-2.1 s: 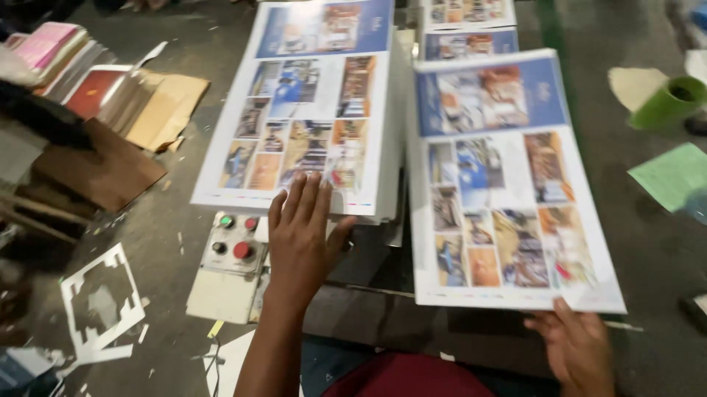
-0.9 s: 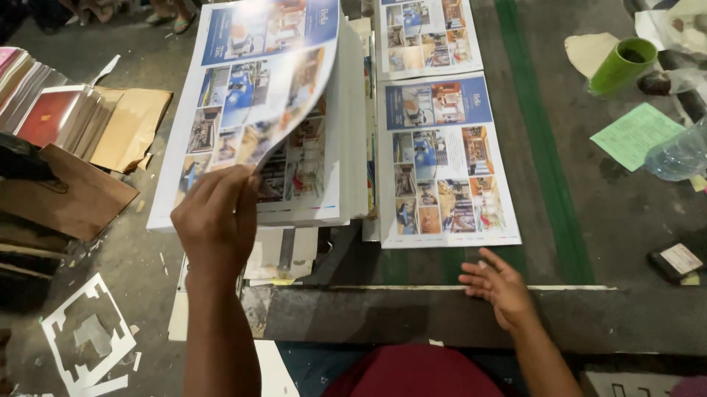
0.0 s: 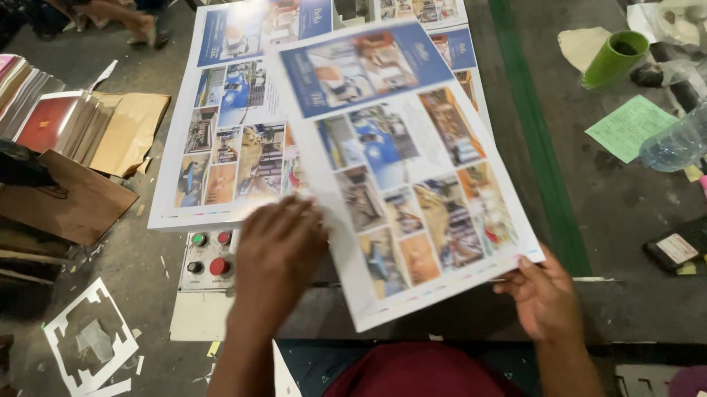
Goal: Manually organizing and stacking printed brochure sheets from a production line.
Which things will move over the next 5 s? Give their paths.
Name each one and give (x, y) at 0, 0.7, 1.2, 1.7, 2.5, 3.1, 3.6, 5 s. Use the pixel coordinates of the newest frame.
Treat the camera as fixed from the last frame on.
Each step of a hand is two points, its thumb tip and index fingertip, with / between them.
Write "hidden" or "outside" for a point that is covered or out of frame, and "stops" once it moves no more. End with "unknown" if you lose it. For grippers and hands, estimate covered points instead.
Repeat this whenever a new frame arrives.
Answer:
printed brochure sheet: (398, 171) (464, 208) (444, 186) (440, 64) stops
printed brochure sheet: (237, 105) (262, 91) (267, 117) (293, 142) (431, 175) (470, 210) (454, 207) outside
printed brochure sheet: hidden hidden hidden (187, 131) (187, 131) (260, 98) (257, 108) (358, 151)
left hand: (328, 238)/(323, 217) (275, 209)/(271, 184) (284, 208)/(279, 205) (343, 239)/(337, 228) (300, 216)/(286, 197) (266, 195)/(264, 172) (296, 223)/(267, 187) (416, 282)/(410, 249)
right hand: (523, 261)/(516, 239) (543, 309)/(538, 295) (512, 275)/(509, 262) (489, 261)/(485, 241) (541, 277)/(532, 272) (544, 306)/(537, 298) (522, 305)/(517, 297) (473, 247)/(462, 233)

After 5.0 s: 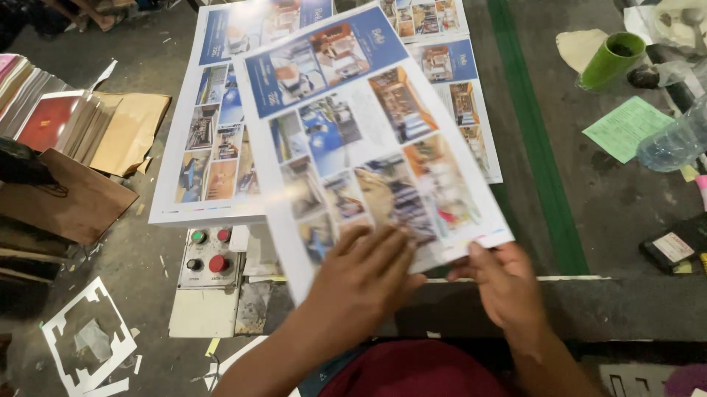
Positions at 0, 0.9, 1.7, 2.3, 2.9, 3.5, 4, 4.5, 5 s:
printed brochure sheet: (359, 149) (468, 210) (446, 167) (418, 69) stops
printed brochure sheet: (226, 110) (266, 100) (267, 125) (322, 146) (430, 178) (468, 211) (451, 197) (437, 164) (430, 127)
printed brochure sheet: hidden hidden hidden (198, 121) (198, 121) (260, 106) (265, 109) (256, 113) (271, 115)
left hand: (416, 280)/(410, 247) (272, 185)/(272, 167) (289, 219)/(285, 212) (402, 252)/(396, 237) (296, 230)/(286, 210) (295, 217)/(277, 203) (287, 193)/(280, 190) (296, 225)/(287, 209) (331, 203)/(321, 199)
right hand: (473, 247)/(462, 233) (542, 305)/(538, 297) (501, 244)/(497, 241) (444, 261)/(437, 236) (524, 276)/(516, 266) (535, 308)/(530, 298) (506, 286)/(501, 277) (494, 239)/(490, 230) (464, 249)/(459, 229)

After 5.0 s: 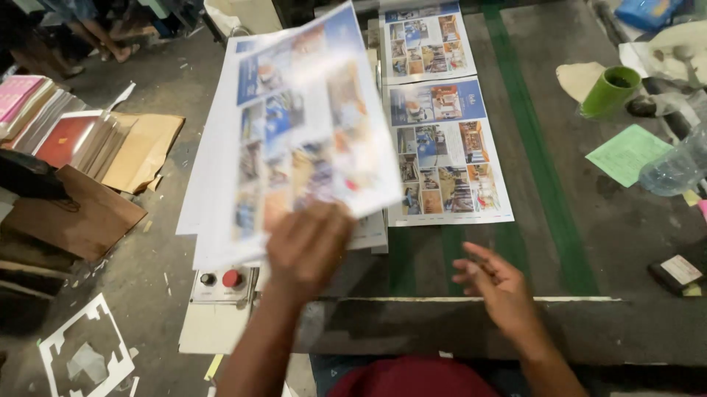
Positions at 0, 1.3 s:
printed brochure sheet: (304, 138) (462, 218)
left hand: (351, 218)/(343, 214) (195, 270)/(188, 270)
right hand: (472, 266)/(467, 246) (532, 311)/(525, 302)

